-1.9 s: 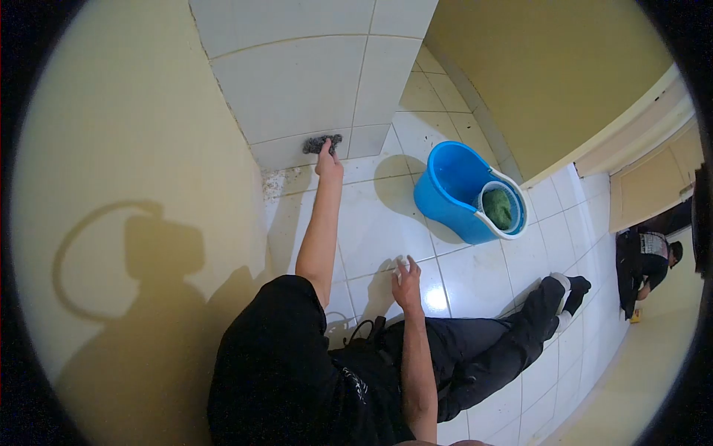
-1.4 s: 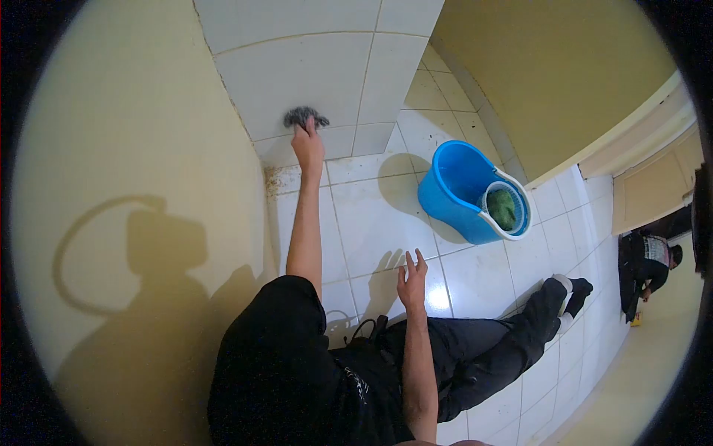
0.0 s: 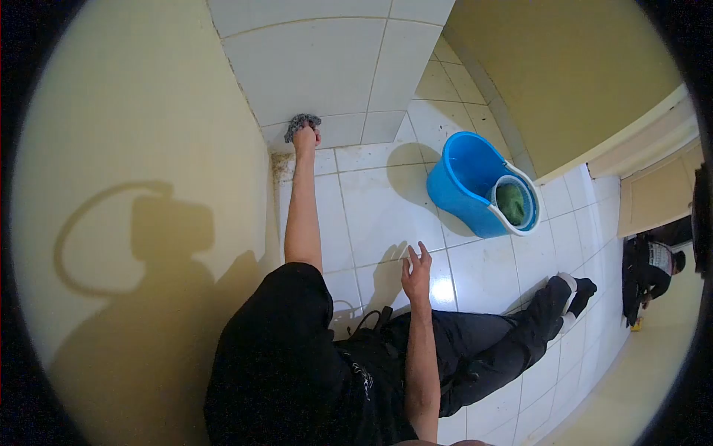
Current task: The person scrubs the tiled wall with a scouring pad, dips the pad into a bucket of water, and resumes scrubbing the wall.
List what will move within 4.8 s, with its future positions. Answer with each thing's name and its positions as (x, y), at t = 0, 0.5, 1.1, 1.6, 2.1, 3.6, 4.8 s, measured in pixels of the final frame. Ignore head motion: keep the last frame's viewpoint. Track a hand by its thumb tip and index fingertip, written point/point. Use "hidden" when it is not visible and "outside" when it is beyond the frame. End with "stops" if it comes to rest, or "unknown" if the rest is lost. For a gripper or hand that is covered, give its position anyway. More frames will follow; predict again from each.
gray steel wool scouring pad: (302, 125) (298, 118) (294, 111) (296, 127) (288, 117) (280, 127) (280, 85)
left hand: (304, 116)/(313, 126) (302, 114)/(309, 120) (299, 109)/(304, 117) (301, 118)/(307, 128) (297, 110)/(302, 120) (287, 126)/(289, 125) (290, 83)/(286, 83)

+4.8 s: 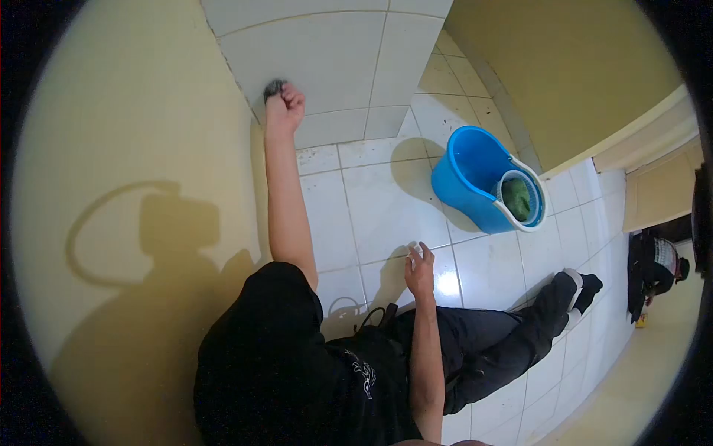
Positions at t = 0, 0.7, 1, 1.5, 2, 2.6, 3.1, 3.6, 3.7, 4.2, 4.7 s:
gray steel wool scouring pad: (274, 90) (291, 101) (278, 83) (263, 80) (276, 89) (310, 115) (325, 105) (328, 95) (323, 76) (305, 79) (321, 93)
left hand: (284, 87)/(280, 88) (297, 94)/(294, 98) (288, 78)/(284, 83) (274, 79)/(268, 83) (286, 82)/(279, 84) (320, 109)/(316, 109) (334, 97)/(330, 99) (341, 89)/(337, 88) (340, 71)/(335, 71) (323, 78)/(319, 76) (336, 90)/(333, 88)

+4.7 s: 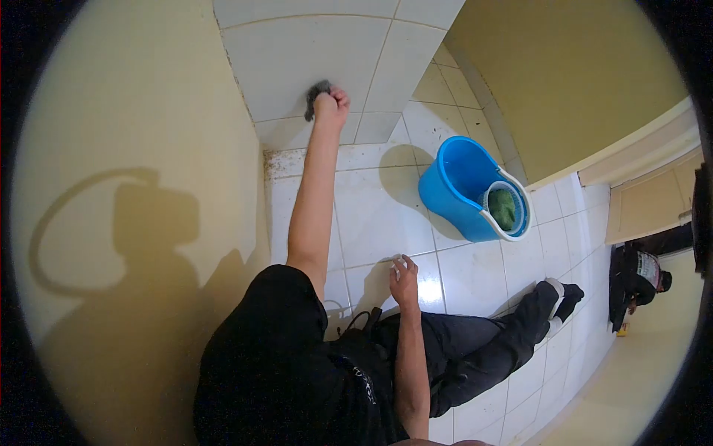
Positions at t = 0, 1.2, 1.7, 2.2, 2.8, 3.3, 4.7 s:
gray steel wool scouring pad: (317, 96) (321, 94) (329, 110) (327, 92) (330, 78) (329, 98) (351, 111)
left hand: (332, 93)/(329, 91) (336, 90)/(332, 86) (337, 106)/(333, 105) (341, 90)/(337, 88) (340, 82)/(335, 80) (338, 93)/(333, 92) (360, 106)/(356, 106)

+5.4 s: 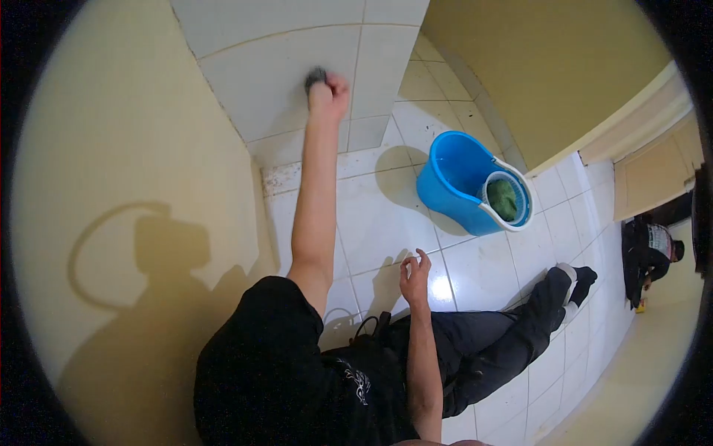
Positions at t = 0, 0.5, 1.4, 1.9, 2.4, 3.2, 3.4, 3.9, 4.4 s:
gray steel wool scouring pad: (316, 79) (342, 64) (346, 91) (347, 105) (341, 120) (337, 100) (347, 116) stops
left hand: (332, 82)/(328, 84) (352, 68)/(344, 72) (353, 87)/(348, 87) (353, 99)/(347, 101) (347, 115)/(345, 119) (350, 104)/(346, 105) (351, 114)/(348, 114) (355, 111)/(355, 110) (355, 109)/(353, 110)

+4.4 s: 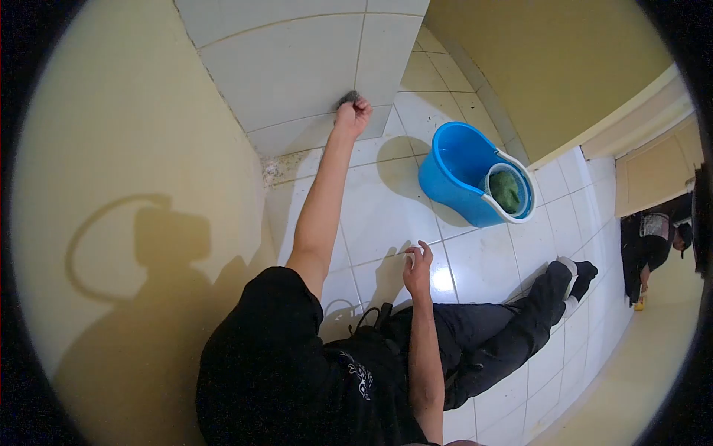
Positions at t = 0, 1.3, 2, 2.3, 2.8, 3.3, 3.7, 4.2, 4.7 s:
gray steel wool scouring pad: (349, 100) (326, 107) (317, 106) (310, 117) (291, 113) (305, 122) (306, 124) (298, 121) (293, 87)
left hand: (357, 98)/(355, 99) (330, 106)/(326, 107) (326, 105)/(327, 106) (315, 113)/(316, 114) (301, 112)/(310, 117) (321, 129)/(312, 124) (320, 128)/(312, 126) (313, 126)/(302, 121) (310, 97)/(307, 100)

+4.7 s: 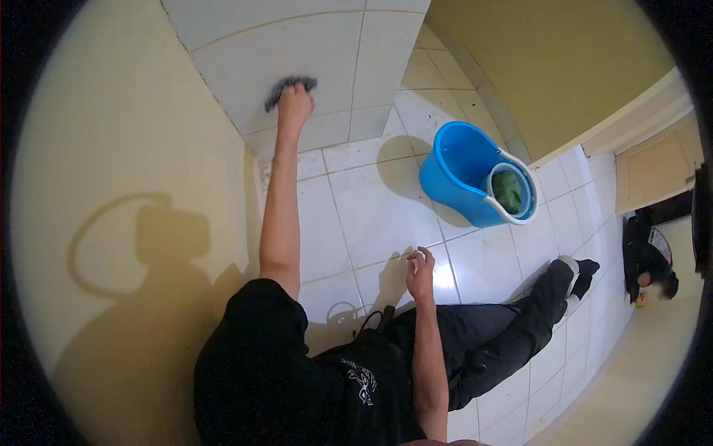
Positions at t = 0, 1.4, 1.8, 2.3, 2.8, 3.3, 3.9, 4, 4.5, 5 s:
gray steel wool scouring pad: (290, 88) (299, 19) (315, 21) (313, 10) (345, 85) (323, 85) (331, 51) (339, 81) (322, 119) (330, 124)
left hand: (307, 98)/(305, 101) (317, 33)/(312, 40) (332, 35)/(330, 43) (334, 30)/(331, 36) (359, 97)/(355, 101) (338, 99)/(336, 102) (347, 70)/(345, 74) (352, 92)/(348, 98) (332, 123)/(332, 129) (343, 138)/(336, 130)

